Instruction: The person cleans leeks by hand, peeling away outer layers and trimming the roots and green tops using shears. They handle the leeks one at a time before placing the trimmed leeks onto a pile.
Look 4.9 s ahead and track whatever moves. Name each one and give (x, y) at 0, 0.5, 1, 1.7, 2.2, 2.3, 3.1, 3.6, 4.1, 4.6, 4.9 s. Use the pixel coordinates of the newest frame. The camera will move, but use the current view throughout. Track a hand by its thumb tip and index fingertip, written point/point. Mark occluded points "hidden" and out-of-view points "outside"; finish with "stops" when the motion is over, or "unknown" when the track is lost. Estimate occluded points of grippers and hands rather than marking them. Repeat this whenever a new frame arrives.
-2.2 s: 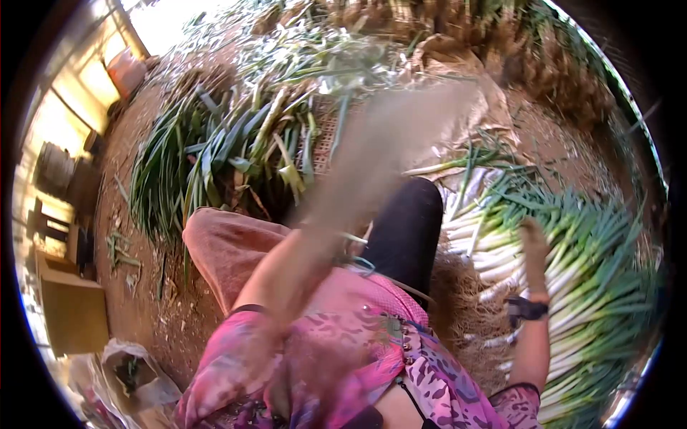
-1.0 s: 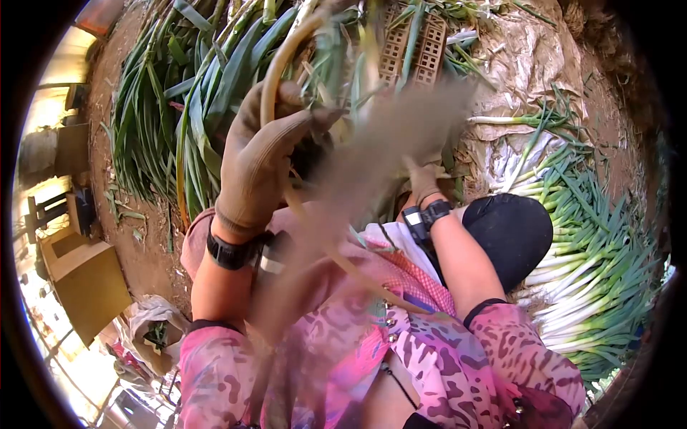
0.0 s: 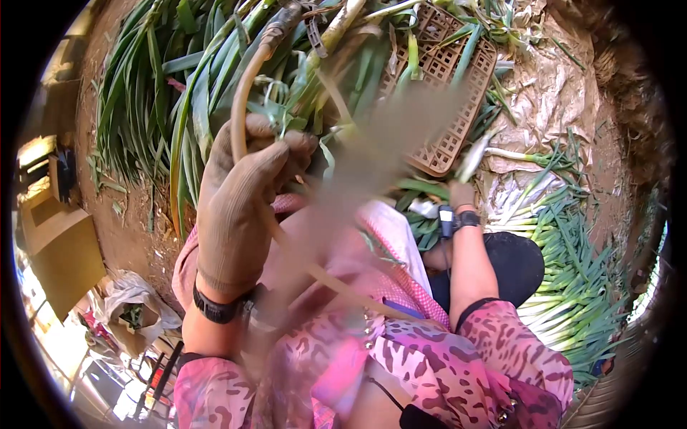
metal nozzle tool with hose: (290, 18) (235, 41) (368, 131) (456, 120) (445, 129) (438, 130) (463, 124) (460, 136) (434, 238) (434, 215) (483, 197)
leek: hidden hidden hidden hidden hidden hidden (368, 51) (605, 319) (541, 314) (495, 264) (486, 244)
left hand: (271, 147)/(271, 125) (307, 163)/(301, 148) (412, 262)/(402, 246) (354, 200)/(327, 184) (310, 163)/(301, 134) (335, 153)/(330, 132) (292, 115)/(282, 97) (408, 162)/(387, 146) (400, 174)/(398, 170) (401, 172)/(385, 152) (421, 179)/(411, 163)
right hand: (442, 192)/(448, 185) outside (364, 148)/(363, 125) (434, 149)/(445, 134) (431, 169)/(449, 152) (426, 169)/(445, 146) (451, 167)/(468, 151) (448, 173)/(460, 161) (430, 286)/(442, 243) (426, 259)/(443, 220) (453, 241)/(469, 208)

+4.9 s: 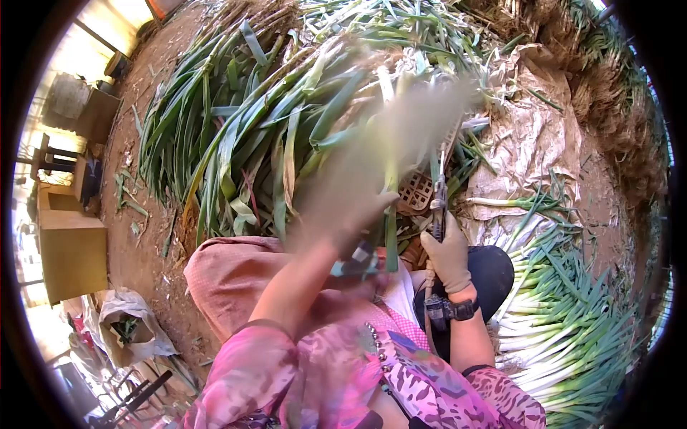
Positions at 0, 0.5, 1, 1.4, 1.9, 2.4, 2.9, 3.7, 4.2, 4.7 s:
metal nozzle tool with hose: (439, 204) (401, 185) (413, 181) (422, 171) (430, 160) (403, 176) (403, 204) (392, 225) (420, 163) (418, 157)
leek: (391, 166) (385, 185) (382, 179) (400, 166) (438, 157) stops
leek: hidden hidden hidden hidden hidden (349, 144) (361, 164) (371, 166) (388, 172) (397, 177)
left hand: (393, 199)/(387, 191) (380, 217)/(384, 204) (378, 192)/(385, 201) (396, 193)/(390, 190) (344, 157)/(335, 148) (369, 164)/(360, 160) (366, 206)/(350, 193) (390, 180)/(373, 168) (390, 180)/(385, 190) (392, 200)/(389, 201)
right hand: (418, 238)/(431, 217) (394, 205)/(409, 190) (404, 202)/(415, 189) (410, 191)/(423, 183) (417, 178)/(431, 174) (394, 199)/(397, 188) (394, 230)/(400, 218) (385, 257)/(398, 232) (406, 173)/(414, 169) (408, 165)/(416, 166)

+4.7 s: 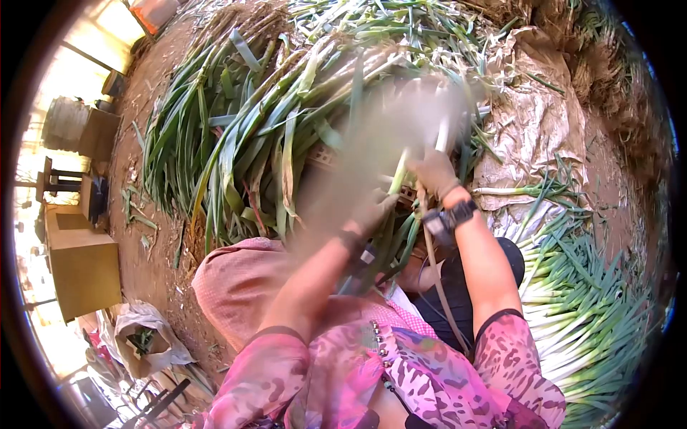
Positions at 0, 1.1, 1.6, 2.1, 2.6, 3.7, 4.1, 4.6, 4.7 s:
metal nozzle tool with hose: (418, 152) (372, 207) (442, 143) (457, 134) (402, 158) (399, 195) (403, 178) (402, 189) (411, 161)
leek: (399, 174) (418, 154) (418, 154) (418, 154) (418, 154) (418, 154) (418, 154) (418, 154) hidden
bunch of loose leek leaves: hidden (280, 120) (339, 123) (403, 26) (387, 22) hidden hidden hidden hidden
leek: hidden hidden hidden hidden (299, 76) (366, 170) (378, 168) (387, 180) (387, 172)
left hand: (395, 197)/(392, 198) (276, 135)/(262, 116) (383, 152)/(352, 126) (375, 45)/(361, 33) (290, 109)/(275, 101) (383, 194)/(372, 183) (367, 177)/(368, 180) (380, 201)/(377, 203) (377, 201)/(376, 203)
right hand: (408, 161)/(417, 161) (375, 219)/(386, 206) (429, 170)/(434, 160) (446, 153)/(451, 141) (398, 186)/(410, 166) (389, 217)/(404, 206) (392, 196)/(404, 188) (396, 211)/(409, 204) (399, 175)/(414, 171)

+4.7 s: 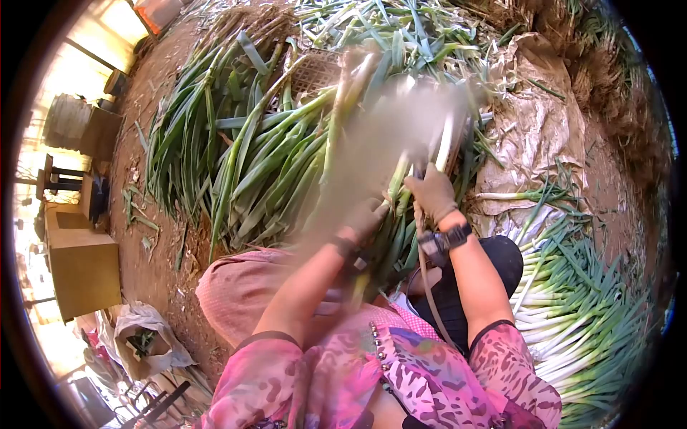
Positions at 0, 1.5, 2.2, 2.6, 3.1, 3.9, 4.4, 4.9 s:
metal nozzle tool with hose: (420, 166) (394, 207) (414, 178) (406, 149) (424, 161) (391, 204) (386, 202) (399, 182)
leek: (398, 177) (424, 163) (424, 163) hidden hidden hidden hidden hidden
leek: (335, 123) (380, 163) (394, 175) (386, 176) (395, 178) hidden hidden hidden
leek: (353, 94) (353, 94) (353, 94) (353, 94) (353, 94) (366, 118) (362, 120) (366, 125)
left hand: (386, 205)/(384, 207) (385, 187)/(380, 180) (375, 199)/(376, 195) (384, 205)/(379, 195) (378, 171)/(365, 157) (364, 196)/(356, 186) (346, 174)/(347, 189) (384, 170)/(368, 159)
right hand: (408, 180)/(422, 177) (391, 234)/(399, 216) (406, 200)/(413, 192) (397, 160)/(412, 155) (417, 181)/(433, 175) (393, 235)/(399, 211) (382, 222)/(393, 208) (392, 202)/(404, 188)

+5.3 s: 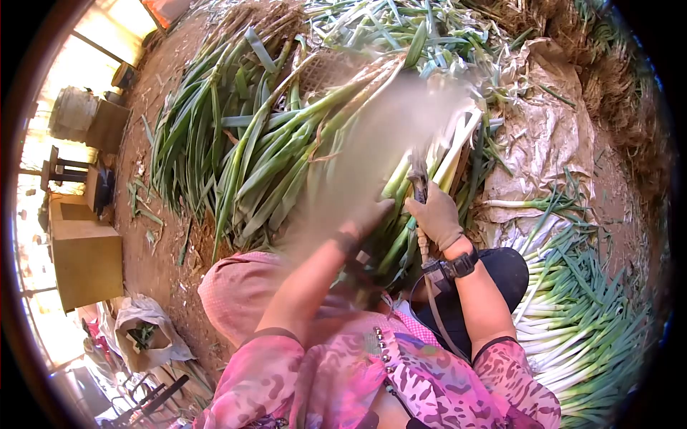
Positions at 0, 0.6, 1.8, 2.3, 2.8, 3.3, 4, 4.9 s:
metal nozzle tool with hose: (419, 178) (427, 149) (399, 190) (397, 196) (401, 204) (398, 178) (399, 179) (399, 185)
leek: (396, 180) (396, 172) (406, 162) hidden hidden hidden hidden hidden
leek: hidden hidden (360, 131) (369, 143) (378, 143) (379, 162) (382, 183) (400, 159)
left hand: (397, 199)/(390, 183) (391, 199)/(382, 182) (380, 161)/(362, 147) (375, 157)/(363, 141) (381, 163)/(370, 157) (372, 186)/(367, 186) (377, 188)/(372, 188) (324, 161)/(311, 151)
right hand: (409, 199)/(424, 191) (416, 159)/(432, 158) (390, 216)/(402, 203) (391, 219)/(401, 208) (396, 227)/(408, 213) (388, 192)/(403, 187) (390, 189)/(407, 184) (393, 208)/(410, 203)

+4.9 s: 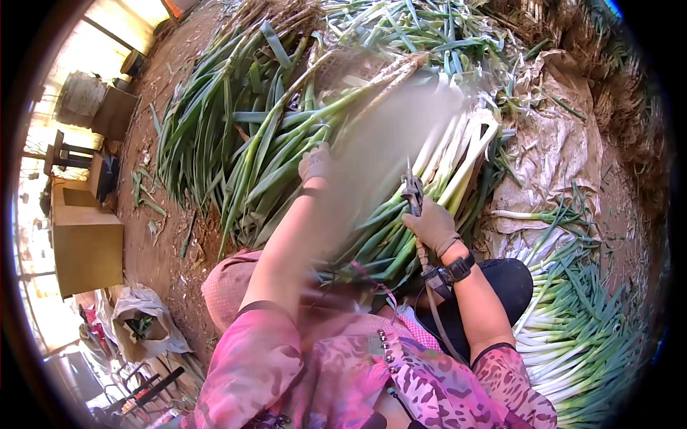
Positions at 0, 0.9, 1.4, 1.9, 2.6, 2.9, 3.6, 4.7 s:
metal nozzle tool with hose: (413, 193) (403, 213) (408, 196) (414, 212) (432, 166) (431, 161) (437, 176) (402, 223)
leek: (352, 123) (388, 145) (392, 160) (394, 171) (409, 185) (404, 187) (402, 182) hidden
leek: (340, 105) (340, 105) (340, 105) (340, 105) (340, 105) (340, 105) (340, 105) (346, 126)
left hand: (337, 163)/(324, 152) (382, 177)/(380, 179) (386, 198)/(388, 187) (391, 199)/(391, 192) (408, 222)/(397, 207) (396, 214)/(403, 213) (356, 163)/(349, 156) (373, 156)/(369, 164)
right hand: (406, 216)/(423, 211) (397, 239)/(409, 228) (399, 211)/(413, 205) (402, 235)/(417, 226) (421, 176)/(438, 173) (422, 169)/(436, 171) (424, 195)/(435, 198) (394, 250)/(405, 236)

